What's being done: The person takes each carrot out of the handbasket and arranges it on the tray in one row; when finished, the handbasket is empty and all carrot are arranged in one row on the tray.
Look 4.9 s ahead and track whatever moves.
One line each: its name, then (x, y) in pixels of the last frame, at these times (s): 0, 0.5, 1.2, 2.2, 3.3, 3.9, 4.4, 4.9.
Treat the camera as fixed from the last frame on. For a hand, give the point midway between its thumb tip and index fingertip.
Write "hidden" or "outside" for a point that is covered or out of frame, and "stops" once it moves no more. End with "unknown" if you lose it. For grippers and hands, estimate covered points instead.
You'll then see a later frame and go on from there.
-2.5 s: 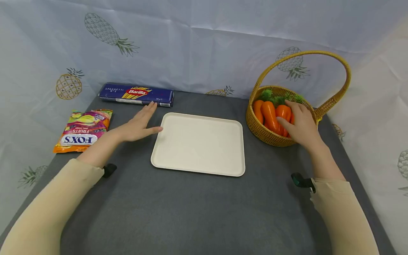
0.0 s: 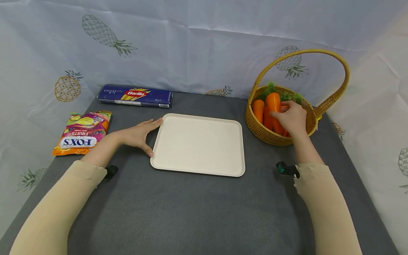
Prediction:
orange toy carrot with green top: (274, 110) (275, 106) (257, 115) (227, 129) (199, 136) (187, 136) (177, 133) (168, 135)
right hand: (278, 107) (279, 100) (263, 106) (229, 118) (199, 125) (187, 125) (176, 122) (167, 124)

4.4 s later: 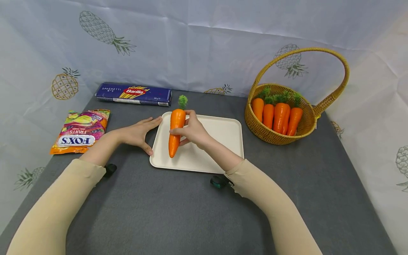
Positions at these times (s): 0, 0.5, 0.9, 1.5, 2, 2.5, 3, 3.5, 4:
orange toy carrot with green top: (176, 132) (167, 134) (165, 135) stops
right hand: (175, 121) (167, 123) (164, 125) (165, 125) (164, 126) (164, 127) (167, 125) (171, 120) (177, 110)

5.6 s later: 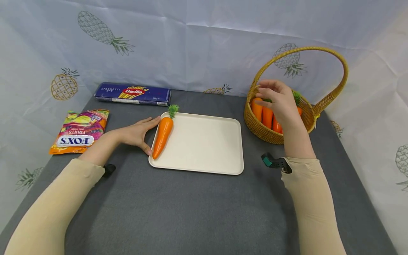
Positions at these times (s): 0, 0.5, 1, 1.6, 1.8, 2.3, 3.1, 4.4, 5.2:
orange toy carrot with green top: (277, 123) (277, 123) (277, 123) (277, 123) (277, 123) (279, 117) (281, 117) (282, 110) (278, 103)
right hand: (261, 84) (277, 86) (285, 90) (289, 99) (287, 102) (285, 105) (285, 104) (289, 94) (286, 84)

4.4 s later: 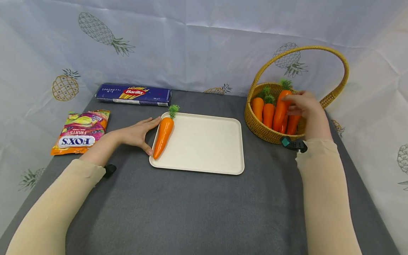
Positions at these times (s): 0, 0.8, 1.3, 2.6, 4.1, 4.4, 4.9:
orange toy carrot with green top: (282, 110) (277, 103) (268, 105) (235, 124) (205, 132) (203, 132) (198, 133)
right hand: (290, 94) (286, 84) (274, 86) (240, 107) (206, 117) (203, 118) (198, 118)

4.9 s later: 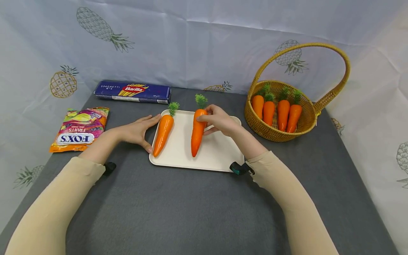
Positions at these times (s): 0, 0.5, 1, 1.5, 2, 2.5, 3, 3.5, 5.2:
orange toy carrot with green top: (198, 131) (188, 133) (180, 136) (175, 138) stops
right hand: (198, 116) (189, 118) (181, 123) (178, 125) (178, 124) (177, 124) (177, 125) (178, 124) (192, 98)

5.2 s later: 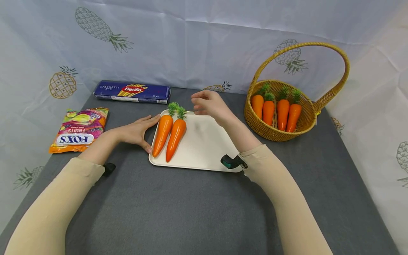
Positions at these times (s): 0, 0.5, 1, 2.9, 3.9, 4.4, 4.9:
right hand: (191, 98) (203, 83) (217, 79) (263, 91) (262, 99) stops

